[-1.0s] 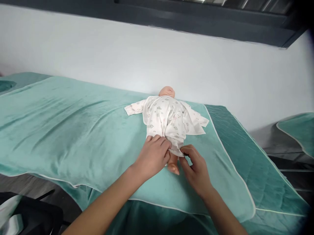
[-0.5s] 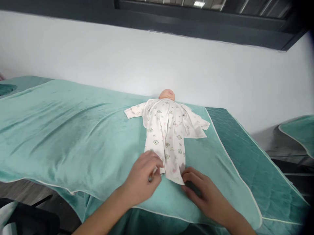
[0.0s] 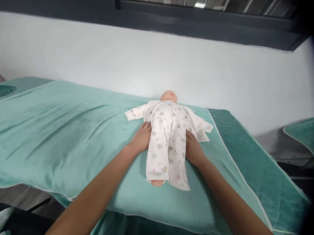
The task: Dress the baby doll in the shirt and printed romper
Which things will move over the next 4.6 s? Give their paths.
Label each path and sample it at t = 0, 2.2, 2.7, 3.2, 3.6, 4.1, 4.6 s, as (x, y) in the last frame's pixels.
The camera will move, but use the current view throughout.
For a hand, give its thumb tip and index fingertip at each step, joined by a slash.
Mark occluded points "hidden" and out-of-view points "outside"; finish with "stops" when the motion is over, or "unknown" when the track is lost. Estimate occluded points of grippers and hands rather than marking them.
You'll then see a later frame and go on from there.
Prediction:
white printed baby shirt: (191, 121) (190, 122) (191, 124) (163, 115) (166, 119) (169, 123) (169, 122)
white printed baby pants: (168, 145) (167, 153) stops
left hand: (156, 137)/(160, 131) (140, 137)/(141, 138) (139, 120)/(137, 123) (167, 135)/(166, 138) (158, 123)/(162, 121) (170, 101)/(174, 100) (169, 102)/(169, 103)
right hand: (180, 142)/(175, 134) (191, 144)/(188, 143) unknown

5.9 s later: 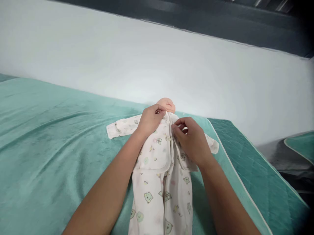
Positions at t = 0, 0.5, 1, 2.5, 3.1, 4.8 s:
white printed baby shirt: (166, 142) (166, 143) (165, 143) (164, 143) (164, 144) (163, 148)
left hand: (165, 112)/(167, 113) (166, 113)/(167, 114) (167, 114)/(165, 117) (165, 117)/(169, 116) (167, 115)/(163, 119) (170, 124)/(168, 126)
right hand: (175, 125)/(177, 126) (172, 115)/(172, 118) (171, 115)/(167, 116) (174, 117)/(169, 120) (172, 120)/(166, 120) (172, 128)/(170, 124)

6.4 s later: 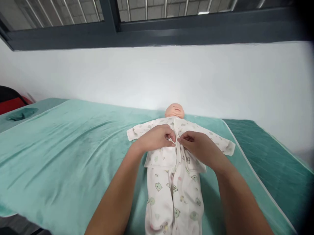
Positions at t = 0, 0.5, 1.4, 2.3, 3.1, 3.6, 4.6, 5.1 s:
white printed baby shirt: (175, 145) (176, 145) (175, 146) (175, 146) (175, 146) (175, 146) (175, 140) (176, 139)
left hand: (177, 144)/(176, 144) (180, 140)/(180, 140) (180, 140)/(176, 141) (176, 142)/(177, 137) (175, 141)/(176, 138) (176, 142)/(177, 146) (130, 137)/(133, 127) (126, 145)/(135, 134)
right hand: (180, 138)/(185, 146) (182, 139)/(182, 141) (182, 138)/(178, 138) (180, 139)/(181, 139) (181, 144)/(180, 144) (180, 143)/(180, 144) (220, 142)/(226, 141) (240, 146)/(242, 142)

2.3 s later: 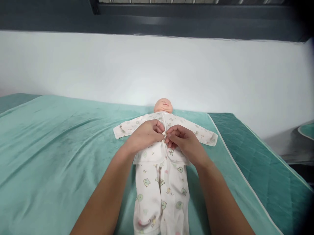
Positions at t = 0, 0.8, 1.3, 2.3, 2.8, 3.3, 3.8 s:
white printed baby shirt: (163, 142) (163, 142) (163, 142) (164, 136) (164, 134) (165, 135) (164, 137)
left hand: (163, 138)/(164, 133) (162, 137)/(163, 134) (164, 138)/(164, 142) (117, 136)/(120, 125) (112, 145)/(121, 133) (137, 161)/(138, 161) (134, 220)/(141, 210)
right hand: (167, 134)/(168, 135) (168, 139)/(167, 139) (167, 139)/(168, 140) (204, 135)/(210, 133) (221, 138)/(223, 134) (187, 164)/(186, 152) (190, 217)/(187, 195)

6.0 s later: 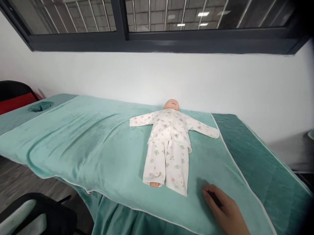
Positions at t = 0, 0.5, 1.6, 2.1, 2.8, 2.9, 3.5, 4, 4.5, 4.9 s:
white printed baby shirt: (170, 127) (170, 127) (169, 128) (169, 130) (169, 128) (169, 128) (170, 129) (170, 129) (191, 128) (191, 134)
white romper with teal print: hidden (167, 156) (211, 131) stops
right hand: (205, 194)/(203, 194) (152, 181)/(168, 132) (174, 111)/(175, 110) (176, 107)/(175, 110) (170, 122)/(176, 121) (169, 126)/(174, 126) (175, 123)/(175, 127) (175, 121)/(175, 124) (200, 126)/(202, 124) (185, 113)/(183, 113)

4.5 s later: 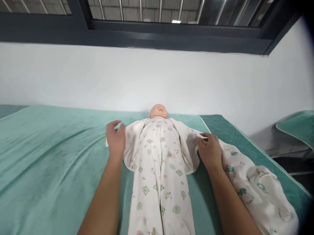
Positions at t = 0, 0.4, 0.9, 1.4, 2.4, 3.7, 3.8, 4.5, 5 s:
white printed baby shirt: (185, 140) (185, 145) (132, 144) (132, 146) (132, 148) (189, 144) (189, 145) (182, 150) (182, 150)
white printed baby pants: (160, 180) (160, 180) (160, 180) (160, 180) (160, 180) (160, 180) (160, 180) (160, 180) (152, 179)
baby doll: (159, 138) (159, 138) (159, 138) (159, 139) (162, 139) (156, 134) (155, 133) (150, 134) (152, 138)
left hand: (124, 124)/(122, 122) (142, 123)/(142, 122) (132, 125)/(132, 124) (130, 126)/(131, 125) (129, 132)/(130, 127) (179, 133)/(181, 130) (179, 130)/(181, 127) (176, 127)/(177, 123) (151, 123)/(147, 121)
right hand: (197, 137)/(197, 134) (176, 122)/(174, 120) (169, 118)/(166, 112) (139, 132)/(136, 129) (146, 122)/(142, 119) (187, 126)/(186, 128) (188, 126)/(187, 128) (199, 129)/(199, 118) (160, 127)/(160, 122)

